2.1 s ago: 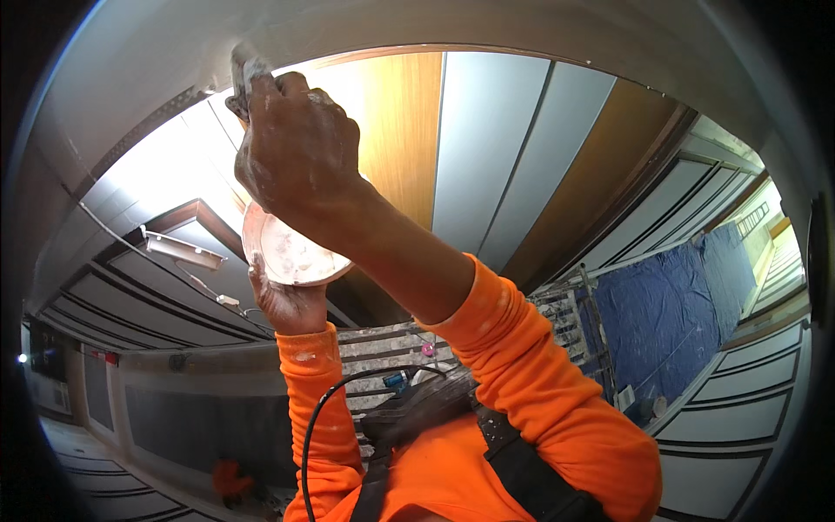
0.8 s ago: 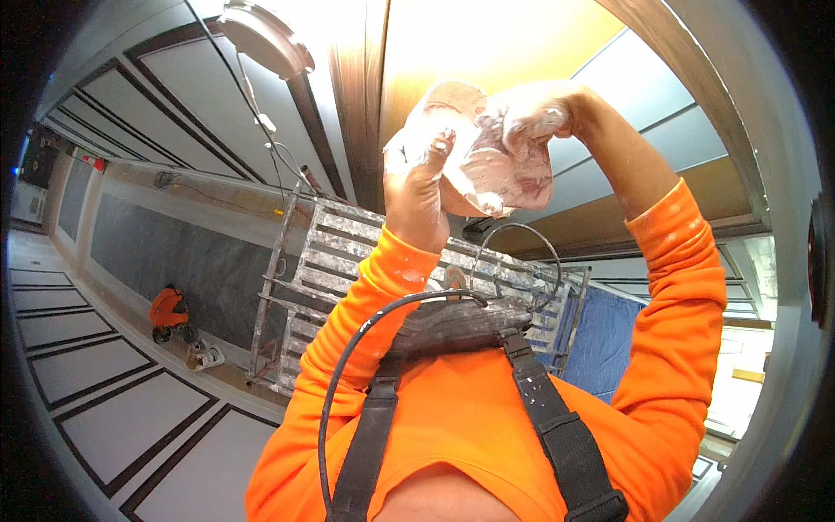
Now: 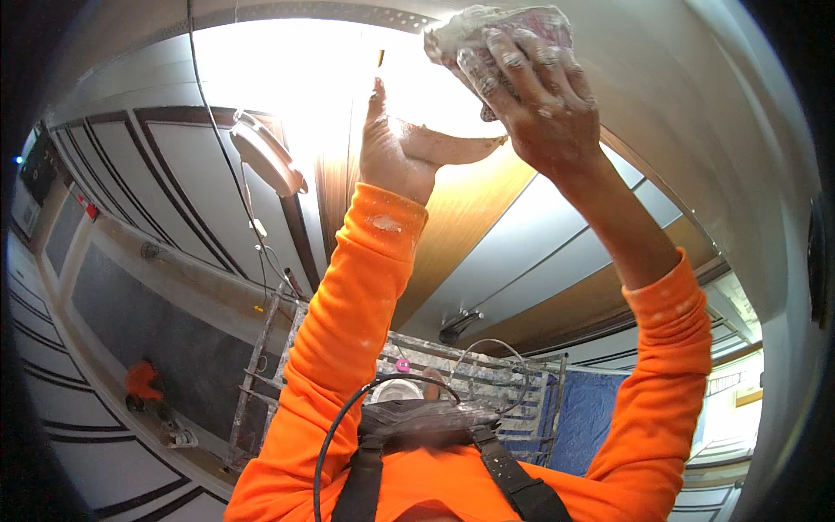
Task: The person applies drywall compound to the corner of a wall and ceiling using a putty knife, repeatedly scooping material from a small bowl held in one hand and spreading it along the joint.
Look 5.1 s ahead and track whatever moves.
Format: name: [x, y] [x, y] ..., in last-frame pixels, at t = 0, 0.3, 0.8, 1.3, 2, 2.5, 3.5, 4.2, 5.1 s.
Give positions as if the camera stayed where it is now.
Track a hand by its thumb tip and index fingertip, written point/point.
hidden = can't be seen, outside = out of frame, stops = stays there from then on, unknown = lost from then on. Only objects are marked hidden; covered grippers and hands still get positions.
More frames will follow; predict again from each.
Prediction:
small round compound bowl: [441, 115] [439, 101] [437, 90] [501, 122] [578, 166] [469, 113] [458, 121] [492, 132] [595, 185]
reddish putty knife: [496, 42] [560, 75] [469, 31] [565, 68] [652, 142] [473, 39] [534, 58] [546, 77] [645, 155]
left hand: [376, 84]/[412, 71] [360, 82]/[398, 71] [350, 69]/[395, 55] [422, 83]/[466, 80] [525, 129]/[555, 135] [387, 103]/[432, 89] [378, 109]/[417, 93] [420, 108]/[456, 96] [554, 149]/[579, 150]
right hand: [498, 92]/[480, 54] [566, 125]/[539, 93] [493, 65]/[469, 38] [584, 121]/[554, 102] [655, 195]/[641, 171] [514, 79]/[485, 58] [554, 112]/[533, 87] [562, 118]/[544, 102] [648, 199]/[636, 179]

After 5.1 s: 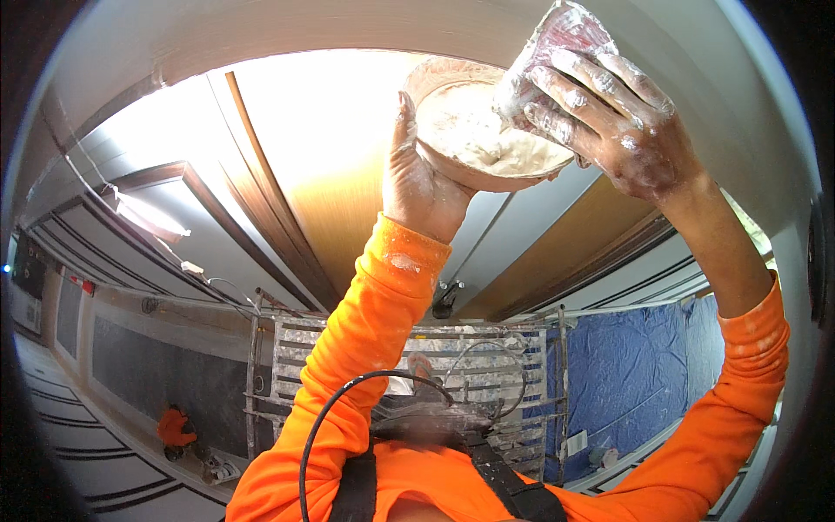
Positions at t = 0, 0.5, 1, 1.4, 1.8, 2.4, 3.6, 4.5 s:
small round compound bowl: [485, 128] [559, 148] [608, 166] [510, 200] [492, 210] [499, 223] [491, 119] [514, 148]
reddish putty knife: [551, 63] [643, 115] [652, 197] [589, 245] [570, 239] [550, 221] [533, 45] [687, 157]
right hand: [574, 128]/[545, 103] [649, 173]/[634, 147] [646, 232]/[641, 211] [599, 285]/[596, 264] [596, 265]/[587, 239] [584, 213]/[576, 200] [465, 96]/[524, 53] [652, 172]/[668, 165]

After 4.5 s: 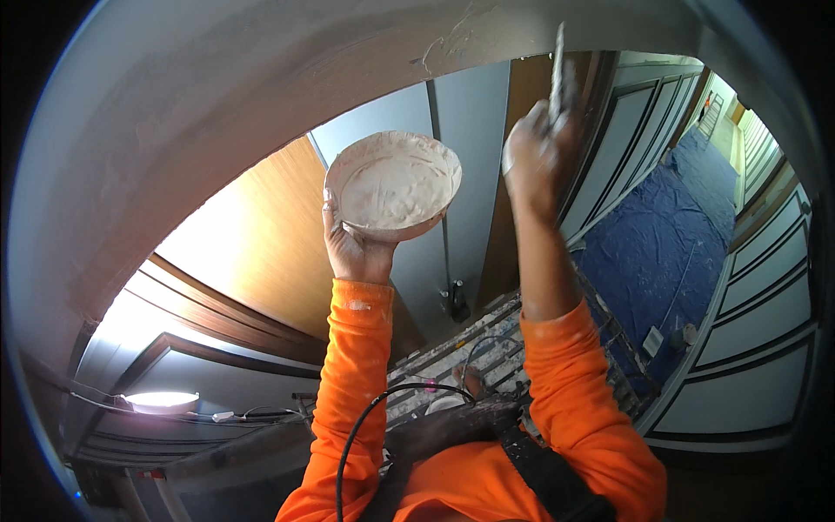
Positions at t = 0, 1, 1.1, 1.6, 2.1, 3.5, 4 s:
small round compound bowl: [393, 185] [342, 203] [364, 190] [373, 193] [360, 194] [378, 187] [354, 188]
reddish putty knife: [558, 72] [537, 64] [608, 67] [544, 38] [220, 191] [594, 60] [357, 88]
left hand: [323, 197]/[355, 172] [269, 227]/[299, 193] [292, 209]/[325, 178] [299, 209]/[332, 178] [259, 251]/[282, 213] [308, 205]/[340, 177] [300, 209]/[329, 176]
right hand: [533, 114]/[544, 94] [534, 99]/[542, 81] [607, 81]/[613, 62] [546, 51]/[552, 25] [262, 237]/[239, 191] [579, 68]/[588, 59] [401, 160]/[380, 111]

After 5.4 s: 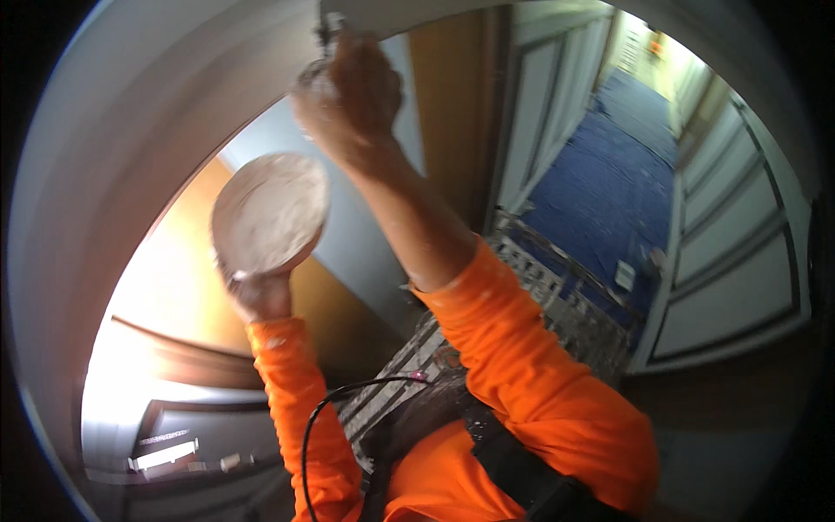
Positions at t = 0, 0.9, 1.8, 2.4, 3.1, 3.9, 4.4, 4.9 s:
small round compound bowl: [270, 217] [222, 296] [268, 314] [271, 256] [219, 297] [298, 284] [318, 174] [308, 193]
reddish putty knife: [326, 37] [301, 292] [305, 287] [309, 120] [203, 300] [356, 267] [337, 47] [354, 30]
left hand: [212, 256]/[231, 221] [180, 352]/[193, 304] [246, 352]/[248, 317] [219, 299]/[238, 258] [180, 343]/[189, 296] [265, 308]/[270, 285] [262, 198]/[293, 168] [248, 225]/[276, 192]
right hand: [320, 70]/[339, 37] [335, 313]/[307, 305] [310, 245]/[308, 251] [328, 144]/[309, 112] [248, 313]/[190, 298] [351, 236]/[336, 236] [333, 102]/[321, 62] [332, 78]/[354, 26]

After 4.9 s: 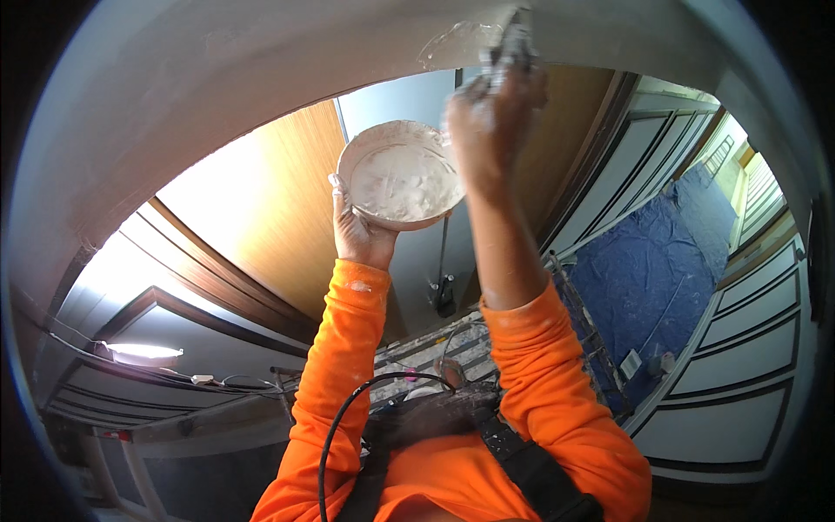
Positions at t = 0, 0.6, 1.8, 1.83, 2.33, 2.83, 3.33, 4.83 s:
small round compound bowl: [401, 175] [419, 206] [440, 175] [444, 174] [441, 168] [342, 207] [327, 211] [211, 470]
reddish putty knife: [513, 46] [424, 243] [585, 82] [585, 73] [371, 109] [430, 45] [577, 73] [311, 312]
left hand: [331, 180]/[368, 160] [360, 203]/[391, 186] [375, 171]/[409, 160] [375, 171]/[409, 160] [344, 178]/[380, 155] [277, 223]/[312, 192] [258, 234]/[291, 202] [199, 508]/[193, 478]
right hand: [474, 81]/[515, 43] [450, 246]/[431, 221] [547, 115]/[558, 99] [544, 108]/[559, 89] [388, 183]/[387, 118] [398, 99]/[444, 37] [533, 105]/[543, 86] [338, 325]/[312, 304]

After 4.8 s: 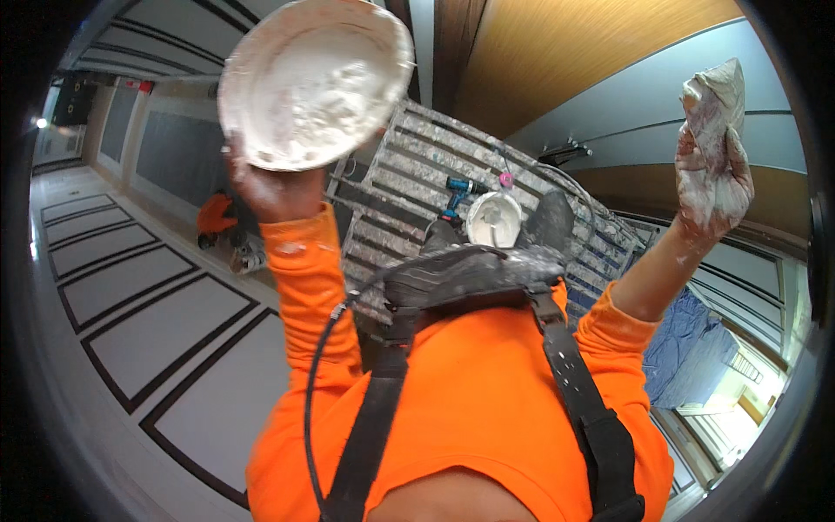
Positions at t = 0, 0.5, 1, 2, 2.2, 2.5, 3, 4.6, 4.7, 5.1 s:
small round compound bowl: [317, 84] [243, 87] [389, 37] [383, 66] [390, 78] [394, 76] [400, 68] [606, 129] [647, 138] [725, 205]
reddish putty knife: [714, 102] [741, 128] hidden hidden hidden hidden hidden [668, 159] [695, 168] [749, 260]
left hand: [230, 135]/[260, 85] [163, 141]/[191, 100] [272, 34]/[328, 6] [306, 53]/[345, 48] [312, 60]/[352, 58] [314, 57]/[359, 54] [327, 57]/[355, 43] [592, 60]/[625, 91] [619, 70]/[652, 104] [728, 184]/[727, 185]
right hand: [733, 142]/[718, 101] [743, 144]/[752, 132] unknown

